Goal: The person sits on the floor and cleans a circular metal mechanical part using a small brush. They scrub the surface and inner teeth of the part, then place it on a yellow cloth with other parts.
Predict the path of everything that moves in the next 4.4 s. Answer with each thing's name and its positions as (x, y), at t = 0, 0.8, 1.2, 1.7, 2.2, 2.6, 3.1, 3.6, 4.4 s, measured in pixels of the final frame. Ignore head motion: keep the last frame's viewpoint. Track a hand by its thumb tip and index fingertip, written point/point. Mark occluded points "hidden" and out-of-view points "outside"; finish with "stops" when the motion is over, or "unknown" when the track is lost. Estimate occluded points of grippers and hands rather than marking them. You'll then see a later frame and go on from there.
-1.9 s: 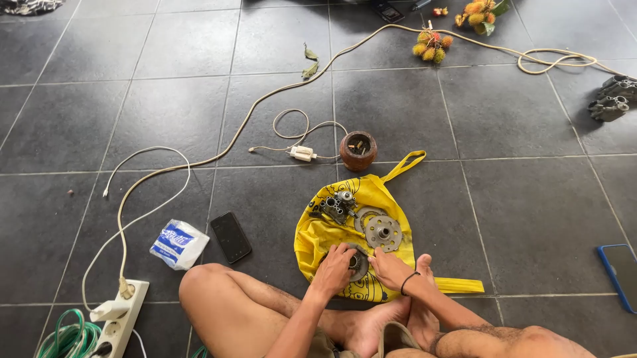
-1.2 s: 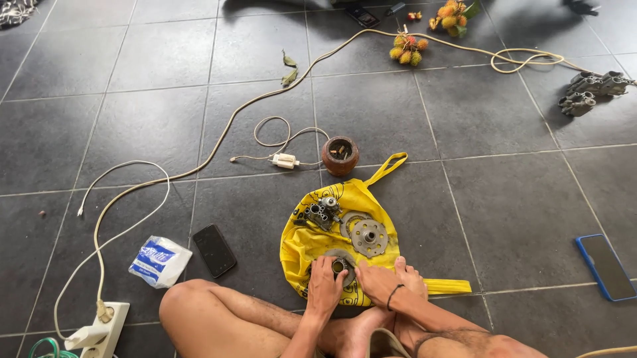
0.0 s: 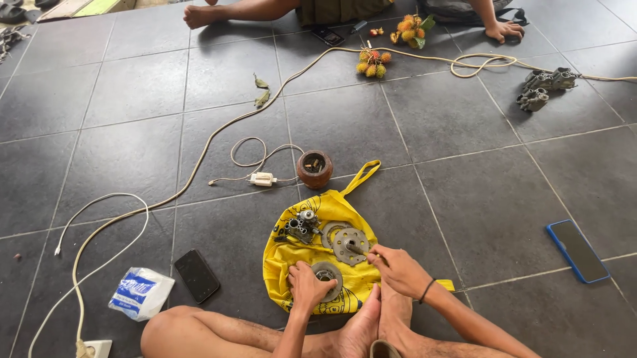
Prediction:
round metal disc with central gear: (324, 279) (332, 248) (327, 257) (325, 255) (318, 264) (315, 268) (317, 268) (315, 271) (328, 267)
small yellow-handled brush: (368, 254) (374, 204) (369, 227) (358, 217) (352, 227) (345, 228) (347, 234) (351, 233) (347, 243)
left hand: (337, 282)/(308, 270) (289, 245)/(339, 218) (292, 249)/(319, 220) (300, 248)/(329, 223) (297, 253)/(324, 231) (293, 256)/(320, 232) (294, 257)/(322, 234) (293, 261)/(321, 236) (247, 267)/(274, 238)
right hand: (368, 254)/(375, 266) (355, 227)/(373, 225) (349, 227)/(361, 238) (327, 244)/(349, 241) (325, 248)/(347, 242) (321, 252)/(335, 240) (321, 262)/(341, 251) (325, 254)/(346, 243) (332, 277)/(327, 254)

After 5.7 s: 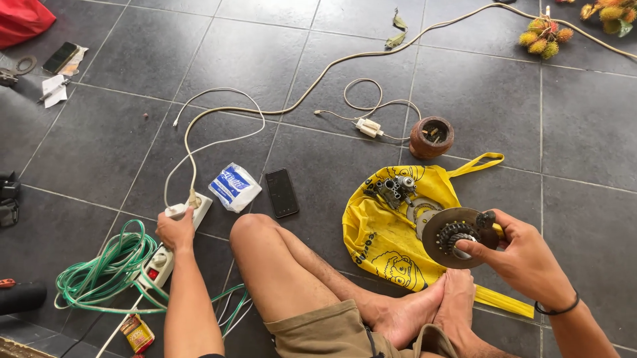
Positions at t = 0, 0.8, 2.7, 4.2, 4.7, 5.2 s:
round metal disc with central gear: (458, 238) (472, 245) (465, 239) (475, 246) stops
small yellow-handled brush: (493, 225) (513, 236) (504, 228) (511, 234) stops
white charger with white cable: (176, 212) hidden hidden hidden (205, 317) (205, 317)
white charger with beige cable: (368, 127) (368, 127) (368, 127) (351, 143) (169, 172) (171, 219)
left hand: (191, 207)/(174, 215) (233, 71)/(224, 82) unknown
right hand: (459, 244)/(479, 244) (474, 254)/(484, 240) (469, 243)/(484, 241) (476, 248)/(478, 238) (479, 249)/(488, 249) (477, 248)/(497, 259)

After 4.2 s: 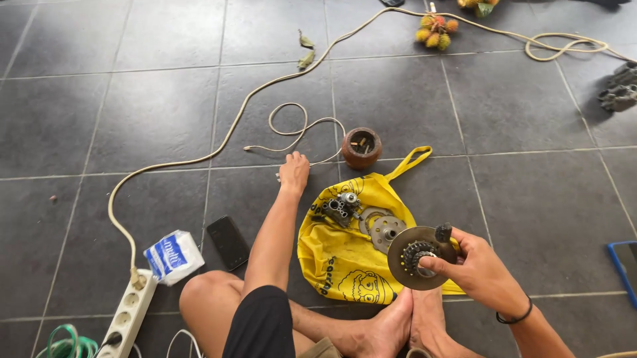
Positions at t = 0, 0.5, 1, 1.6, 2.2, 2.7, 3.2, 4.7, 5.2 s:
round metal disc with central gear: (421, 258) (420, 256) (420, 257) (418, 258) (409, 273) (415, 269) (413, 266) (396, 267) (397, 271)
small yellow-handled brush: (448, 237) (453, 234) (451, 235) (448, 235) (434, 251) (438, 246) (436, 244) (437, 233) (437, 233)
white charger with beige cable: (290, 171) (33, 318) (71, 348) (65, 349) (109, 322) (129, 328) stops
left hand: (301, 170)/(301, 164) (93, 268)/(69, 264) (118, 306)/(100, 307) (121, 296)/(98, 308) (127, 290)/(101, 302) (128, 248)/(112, 263) (178, 94)/(175, 85) (369, 246)/(398, 224) (376, 251)/(408, 230)
right hand: (421, 260)/(422, 247) (425, 258)/(434, 255) (424, 257)/(444, 262) (422, 258)/(438, 260) (407, 276)/(410, 262) (414, 272)/(418, 258) (411, 270)/(411, 255) (406, 242)/(431, 240) (392, 261)/(423, 244)

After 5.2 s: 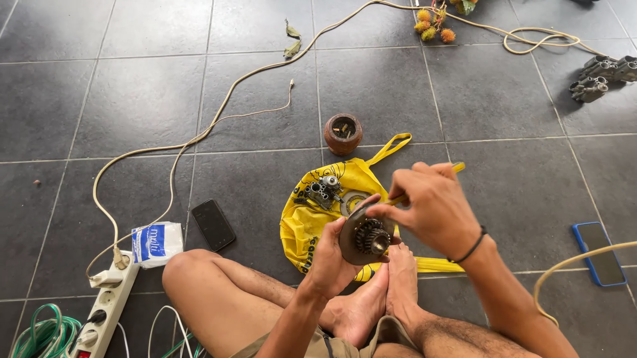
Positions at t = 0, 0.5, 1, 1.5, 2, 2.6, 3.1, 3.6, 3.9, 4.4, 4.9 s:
round metal disc with central gear: (366, 235) (359, 239) (360, 241) (355, 245) (361, 244) (357, 246) (351, 250) (348, 238) (348, 254) (336, 223) (329, 211)
small yellow-handled brush: (403, 198) (395, 204) (388, 201) (383, 200) (383, 189) (383, 190) (379, 198) (378, 183) (371, 198) (380, 172) (390, 220)
left hand: (347, 216)/(378, 198) (348, 216)/(379, 207) (341, 218)/(372, 211) (342, 213)/(375, 214) (347, 212)/(378, 214) (308, 203)/(373, 208) (300, 201)/(371, 207) (299, 201)/(367, 207) (305, 196)/(379, 213) (311, 191)/(353, 187) (287, 205)/(317, 173)
right hand: (361, 225)/(391, 209) (358, 233)/(386, 213) (346, 238)/(373, 219) (344, 238)/(371, 213) (339, 247)/(364, 219) (343, 243)/(368, 215) (339, 238)/(367, 210) (335, 247)/(358, 215) (339, 248)/(361, 210) (329, 239)/(362, 208) (352, 238)/(381, 223)

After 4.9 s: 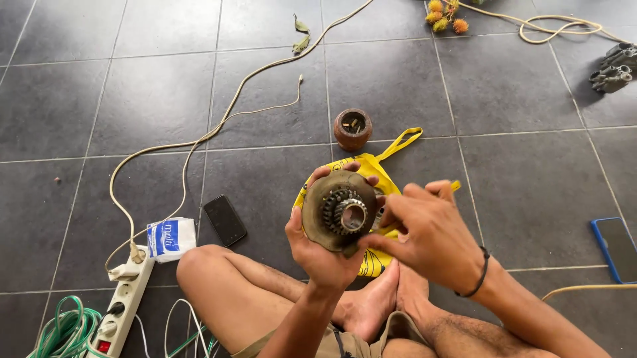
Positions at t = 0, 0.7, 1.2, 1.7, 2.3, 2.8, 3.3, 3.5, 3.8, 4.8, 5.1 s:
round metal disc with central gear: (340, 211) (331, 214) (344, 206) (327, 184) (342, 205) (351, 210) (369, 225) (374, 222) (375, 229) stops
small yellow-handled brush: (402, 219) (402, 219) (386, 193) (373, 192) (388, 194) (391, 192) (411, 206) (426, 200) (431, 192) (435, 187) (421, 205)
left hand: (298, 205)/(327, 173) (284, 206)/(315, 173) (298, 213)/(320, 171) (276, 193)/(297, 145) (289, 200)/(326, 155) (308, 200)/(347, 166) (327, 205)/(370, 179) (328, 202)/(381, 173) (336, 208)/(386, 180) (341, 209)/(385, 174) (342, 210)/(386, 176)
right hand: (363, 237)/(392, 222) (381, 229)/(394, 219) (379, 208)/(384, 194) (370, 202)/(374, 189) (390, 204)/(390, 192) (392, 210)/(387, 196) (399, 208)/(397, 205) (401, 209)/(401, 207) (392, 217)/(395, 216) (389, 210)/(391, 214) (387, 209)/(398, 216)

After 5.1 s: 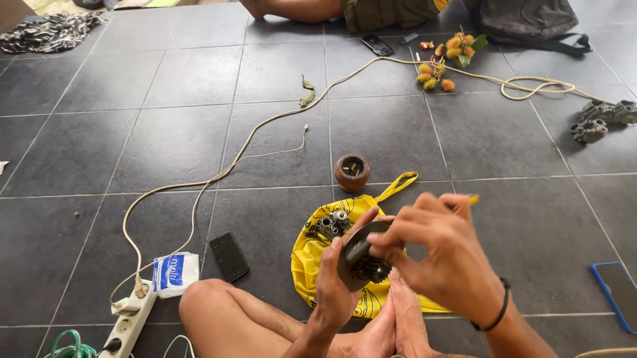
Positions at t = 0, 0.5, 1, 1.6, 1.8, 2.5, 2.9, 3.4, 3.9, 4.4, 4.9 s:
round metal disc with central gear: (366, 257) (359, 249) (289, 249) (314, 254) (311, 254) (292, 268) (295, 271) (296, 261) (321, 248) (354, 245) (355, 241)
small yellow-handled brush: (403, 231) (405, 210) (520, 168) (368, 214) (376, 210) (378, 171) (371, 168) (383, 178) (379, 237) (454, 233) (368, 273)
round brown ashtray pot: (351, 172) (351, 172) (351, 172) (351, 172) (351, 172) (348, 161) (348, 161) (356, 182) (360, 244) hidden hidden
yellow cloth bag: (328, 247) (328, 247) (328, 247) (353, 249) (354, 251) (350, 223) stops
left hand: (335, 236)/(375, 207) (323, 235)/(370, 206) (256, 238)/(294, 214) (291, 238)/(314, 233) (289, 236)/(311, 230) (270, 253)/(296, 240) (275, 257)/(300, 246) (272, 254)/(290, 236) (295, 236)/(308, 227) (333, 229)/(351, 218) (327, 237)/(334, 223)
right hand: (374, 234)/(383, 241) (369, 233)/(376, 240) (505, 191)/(515, 178) (363, 213)/(361, 194) (363, 208)/(361, 204) (366, 170)/(375, 168) (360, 164)/(375, 167) (373, 190)/(378, 201) (371, 241)/(381, 234) (448, 229)/(441, 232) (358, 272)/(356, 274)

